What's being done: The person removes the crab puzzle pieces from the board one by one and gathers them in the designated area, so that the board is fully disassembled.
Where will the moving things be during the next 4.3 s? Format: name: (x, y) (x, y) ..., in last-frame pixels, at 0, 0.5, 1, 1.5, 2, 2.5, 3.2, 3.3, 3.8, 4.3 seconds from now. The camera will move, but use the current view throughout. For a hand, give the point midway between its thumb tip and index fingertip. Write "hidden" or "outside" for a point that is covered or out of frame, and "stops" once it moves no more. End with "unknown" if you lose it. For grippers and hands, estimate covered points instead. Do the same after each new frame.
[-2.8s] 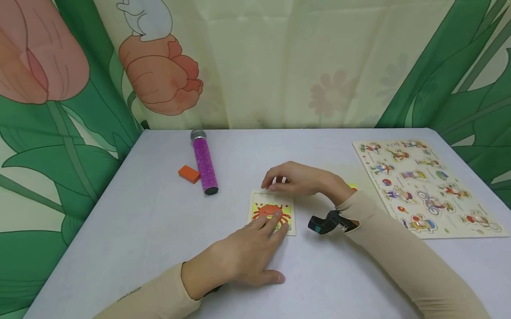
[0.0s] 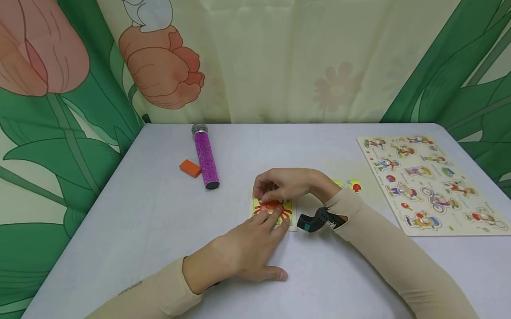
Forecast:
yellow puzzle piece with orange tab: (259, 206) (261, 204) (262, 198) (278, 192) (298, 190) (314, 192) (321, 199) stops
right hand: (262, 201) (258, 200) (261, 193) (277, 187) (294, 186) (311, 189) (320, 200) stops

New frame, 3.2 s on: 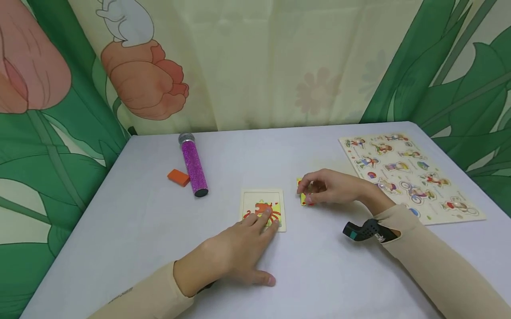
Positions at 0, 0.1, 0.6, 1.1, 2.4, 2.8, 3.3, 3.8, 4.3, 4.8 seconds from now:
left hand: (281, 251) (281, 253) (280, 252) (282, 245) (289, 247) (287, 247) (287, 245) stops
right hand: (306, 199) (307, 201) (308, 200) (308, 201) (285, 194) (276, 196) (270, 198) (266, 199) stops

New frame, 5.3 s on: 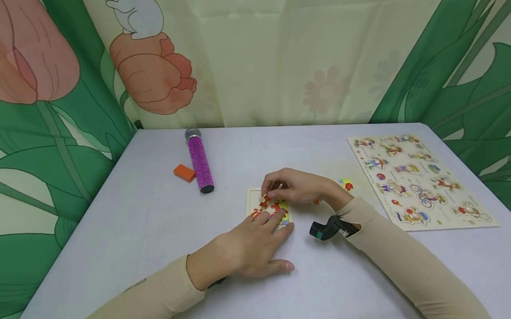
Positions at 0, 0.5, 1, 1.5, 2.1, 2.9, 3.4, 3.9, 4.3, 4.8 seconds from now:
orange crab body puzzle piece: (267, 202) (277, 193) (297, 195) (317, 199) (331, 202) stops
right hand: (269, 199) (277, 190) (297, 189) (317, 192) (331, 194) (334, 204) (333, 206) (329, 205) (313, 203) (299, 203)

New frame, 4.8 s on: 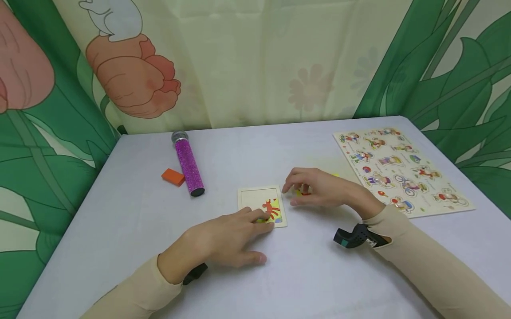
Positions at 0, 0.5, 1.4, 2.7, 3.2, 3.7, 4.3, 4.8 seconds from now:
orange and yellow crab puzzle piece: (271, 205) (271, 205) (272, 205) (273, 203) (276, 204) (294, 196) (315, 196) (333, 194)
right hand: (290, 201) (281, 200) (275, 204) (274, 208) (277, 202) (295, 196) (316, 195) (332, 192)

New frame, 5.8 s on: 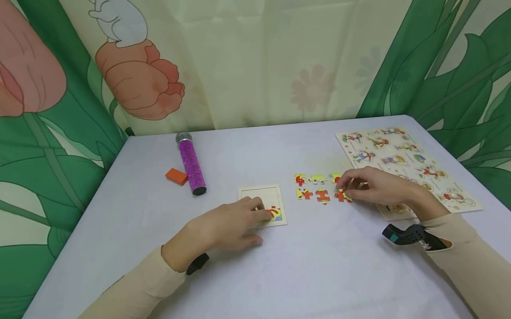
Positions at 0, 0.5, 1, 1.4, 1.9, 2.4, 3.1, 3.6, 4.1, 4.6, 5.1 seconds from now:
crab legs corner puzzle piece: hidden (250, 220) (256, 212) (256, 209) (256, 206) stops
left hand: (268, 233) (259, 224) (262, 215) (277, 224) (284, 239) (285, 242) (283, 251) stops
right hand: (345, 193) (346, 194) (339, 188) (322, 188) (303, 188) (282, 188) (260, 191) (257, 197) (257, 199) (256, 200) (255, 202)

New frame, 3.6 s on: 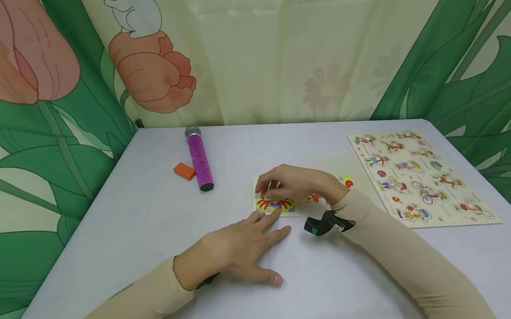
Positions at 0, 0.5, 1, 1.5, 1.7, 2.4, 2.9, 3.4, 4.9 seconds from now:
crab legs corner puzzle piece: (263, 206) (264, 205) (264, 204) (264, 203) (264, 203) (272, 193) (288, 193) (307, 195) (320, 211)
right hand: (265, 197) (265, 198) (264, 200) (263, 202) (264, 202) (270, 191) (284, 190) (303, 190) (319, 217)

